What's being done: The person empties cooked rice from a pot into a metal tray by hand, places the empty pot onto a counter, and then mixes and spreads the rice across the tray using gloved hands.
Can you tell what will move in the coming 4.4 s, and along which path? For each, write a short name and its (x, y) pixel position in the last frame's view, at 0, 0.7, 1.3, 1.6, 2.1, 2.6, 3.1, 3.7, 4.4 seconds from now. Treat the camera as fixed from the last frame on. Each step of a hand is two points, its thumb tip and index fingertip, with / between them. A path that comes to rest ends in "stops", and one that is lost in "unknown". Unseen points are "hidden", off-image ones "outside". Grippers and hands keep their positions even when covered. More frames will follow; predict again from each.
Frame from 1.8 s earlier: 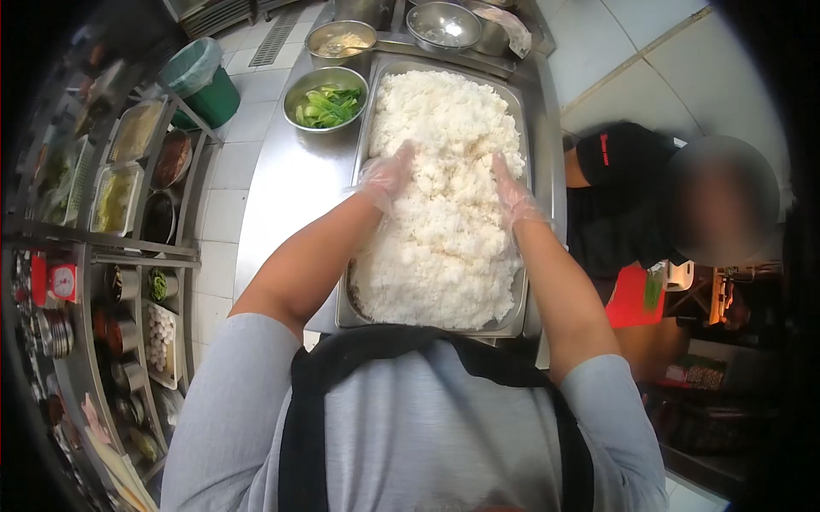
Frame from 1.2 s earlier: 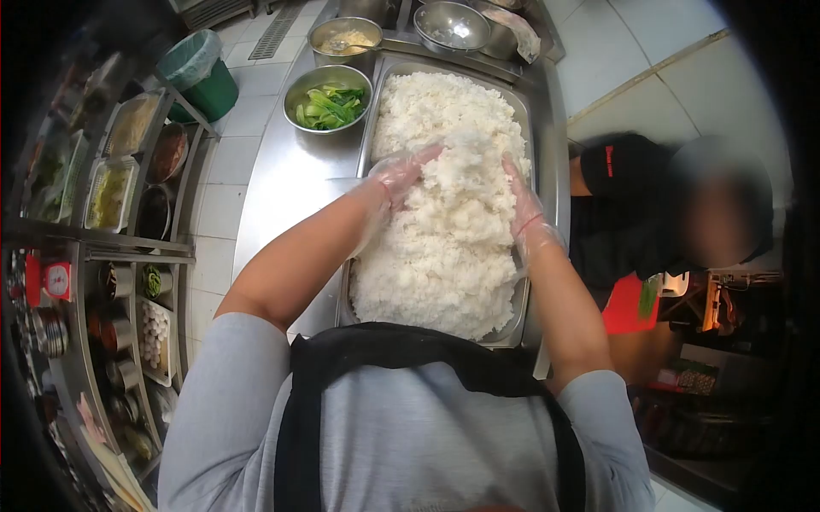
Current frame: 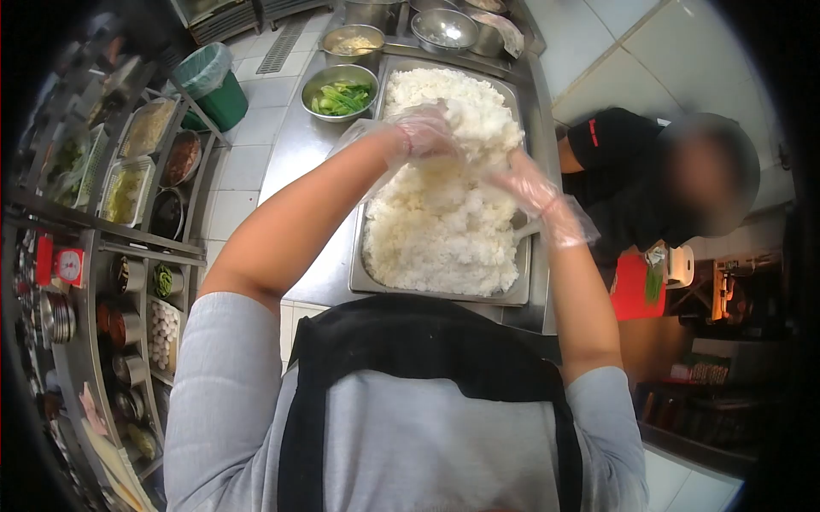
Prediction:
white plastic rice paddle: (527, 230) (527, 230) (527, 230) (521, 235) (536, 244) (536, 223) (535, 206) stops
left hand: (462, 152)/(453, 131) (449, 218)/(457, 194) (442, 175)/(456, 153) (449, 193)/(472, 168) (430, 185)/(430, 178) (392, 185)/(390, 174) (405, 209)/(387, 215) (438, 195)/(436, 199) (454, 148)/(453, 136)
right hand: (491, 163)/(493, 147) (455, 132)/(453, 126) (470, 213)/(462, 209) (522, 223)/(515, 212) (559, 241)/(561, 242) (522, 196)/(528, 197) (508, 219)/(495, 227) (497, 201)/(479, 203) (493, 149)/(501, 138)

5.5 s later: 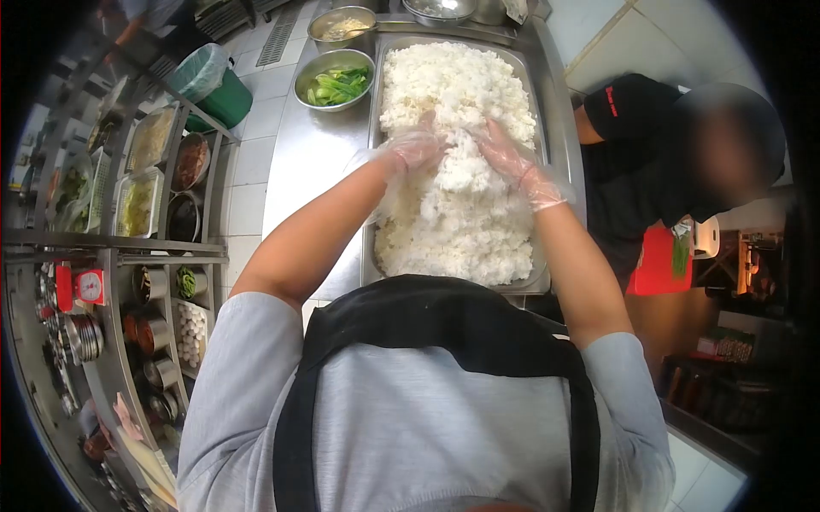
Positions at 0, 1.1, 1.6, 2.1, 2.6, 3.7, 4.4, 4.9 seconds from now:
cooked white rice: (456, 163) (456, 170) (455, 171) (458, 172) (456, 167) (456, 135) (450, 158) (452, 169)
left hand: (451, 145)/(439, 120) (446, 180)/(446, 148) (431, 234)/(457, 202) (445, 230)/(443, 217) (423, 91)/(419, 94) (444, 60)/(437, 63) (477, 134)/(432, 95) (454, 218)/(460, 164)
right hand: (465, 139)/(479, 112) (456, 234)/(447, 199) (473, 159)/(476, 129) (504, 234)/(501, 219) (536, 97)/(528, 103) (477, 45)/(478, 60) (493, 119)/(484, 98) (491, 226)/(490, 186)

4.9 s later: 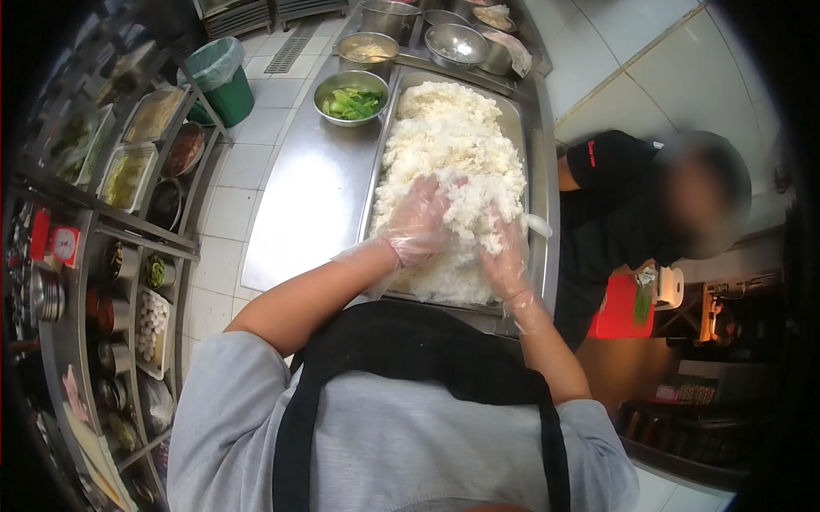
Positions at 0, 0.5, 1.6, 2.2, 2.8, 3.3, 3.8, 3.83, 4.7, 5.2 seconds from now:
left hand: (449, 231)/(461, 184) (457, 204)/(448, 172) (464, 159)/(467, 136) (493, 98)/(483, 73) (447, 197)/(422, 158) (469, 176)/(466, 125) (467, 174)/(476, 159) (466, 171)/(476, 156) (444, 132)/(449, 116) (449, 224)/(460, 216)
right hand: (480, 242)/(484, 206) (472, 170)/(468, 156) (481, 165)/(482, 136) (510, 120)/(518, 107) (469, 228)/(502, 185) (474, 152)/(487, 122) (503, 126)/(505, 109) (503, 128)/(504, 110) (475, 137)/(478, 124) (481, 231)/(478, 215)

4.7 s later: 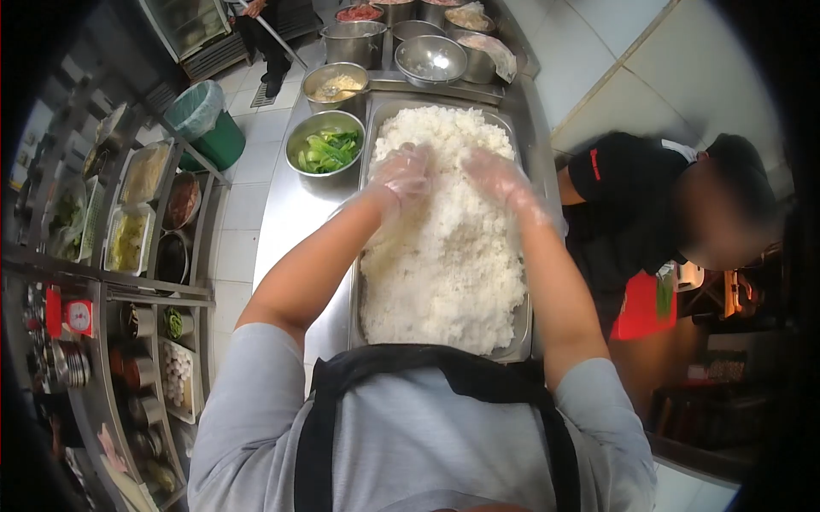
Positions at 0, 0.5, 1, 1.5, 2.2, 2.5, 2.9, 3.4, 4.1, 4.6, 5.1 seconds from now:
cooked white rice: (443, 224) (451, 249) (462, 268) (460, 260) (452, 251) (449, 236) (454, 231) (445, 224) (440, 230) (433, 263) (435, 261)
left hand: (425, 176)/(429, 154) (440, 289)/(451, 277) (447, 336)/(472, 313) (453, 263)/(478, 234) (447, 309)/(459, 297) (438, 223)/(450, 213) (422, 208)/(431, 197) (417, 179)/(433, 165) (400, 203)/(396, 192) (415, 316)/(417, 308) (440, 251)/(437, 247)
right hand: (463, 172)/(465, 155) (476, 289)/(471, 273) (494, 238)/(495, 215) (511, 300)/(513, 281) (472, 209)/(468, 190) (478, 238)/(476, 234) (500, 174)/(498, 170) (435, 145)/(425, 136) (469, 193)/(461, 178) (481, 324)/(478, 318) (469, 246)/(462, 235)

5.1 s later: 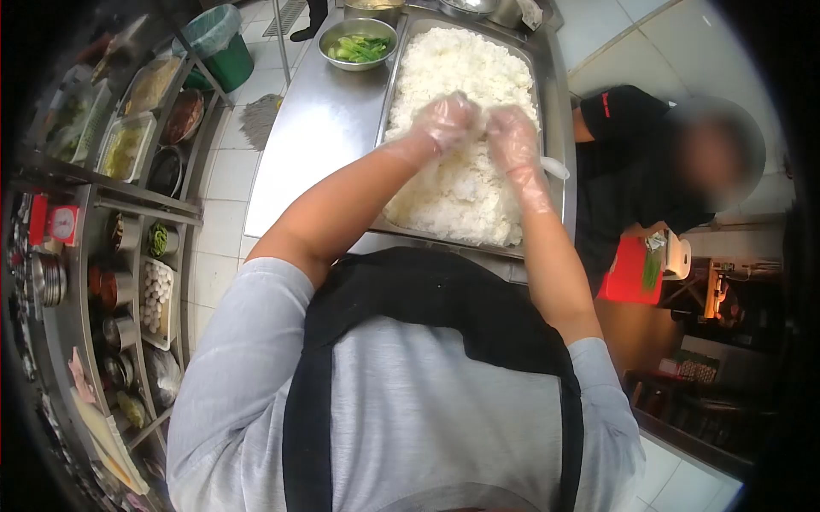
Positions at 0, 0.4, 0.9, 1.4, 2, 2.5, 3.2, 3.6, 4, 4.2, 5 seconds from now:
left hand: (468, 128)/(464, 126) (397, 159)/(393, 161) (437, 184)/(419, 191) (442, 169)/(433, 182) (471, 120)/(465, 127) (489, 136)/(483, 114) (474, 97)/(476, 85) (481, 131)/(459, 115) (479, 158)/(464, 143) (487, 153)/(466, 126) (506, 114)/(501, 91)
right hand: (494, 129)/(488, 119) (532, 201)/(525, 195) (513, 188)/(507, 199) (492, 176)/(475, 184) (525, 141)/(495, 142) (514, 148)/(508, 135) (505, 92)/(504, 94) (489, 122)/(491, 124) (477, 144)/(478, 146) (495, 141)/(486, 138) (501, 146)/(498, 127)

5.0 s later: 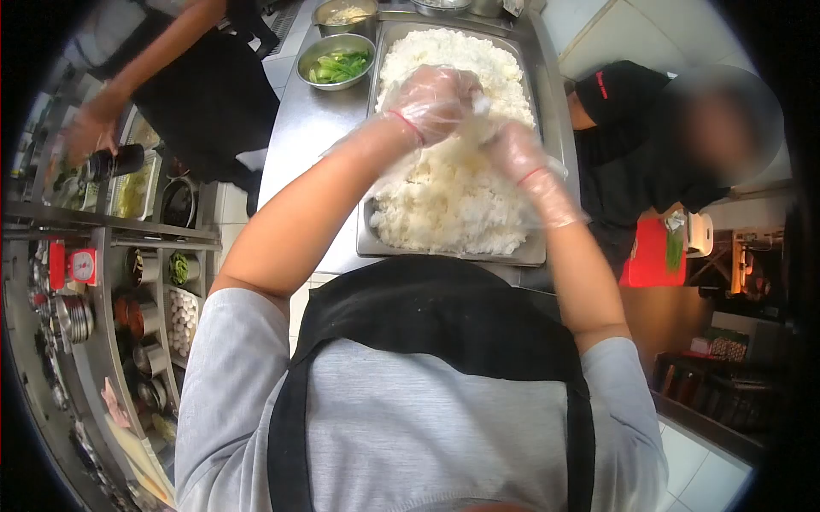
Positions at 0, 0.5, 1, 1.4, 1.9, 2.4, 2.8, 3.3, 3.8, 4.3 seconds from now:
left hand: (480, 121)/(474, 95) (442, 185)/(446, 176) (440, 90)/(439, 78) (456, 153)/(453, 146) (409, 106)/(405, 103) (425, 206)/(438, 169) (427, 177)/(440, 157) (444, 147)/(441, 139) (420, 185)/(423, 171) (424, 237)/(442, 229)
right hand: (488, 151)/(484, 130) (458, 54)/(463, 46) (464, 175)/(450, 147) (479, 129)/(473, 114) (485, 74)/(495, 72) (465, 198)/(449, 174) (472, 161)/(471, 147) (490, 148)/(484, 126) (497, 226)/(491, 214) (490, 201)/(489, 196)

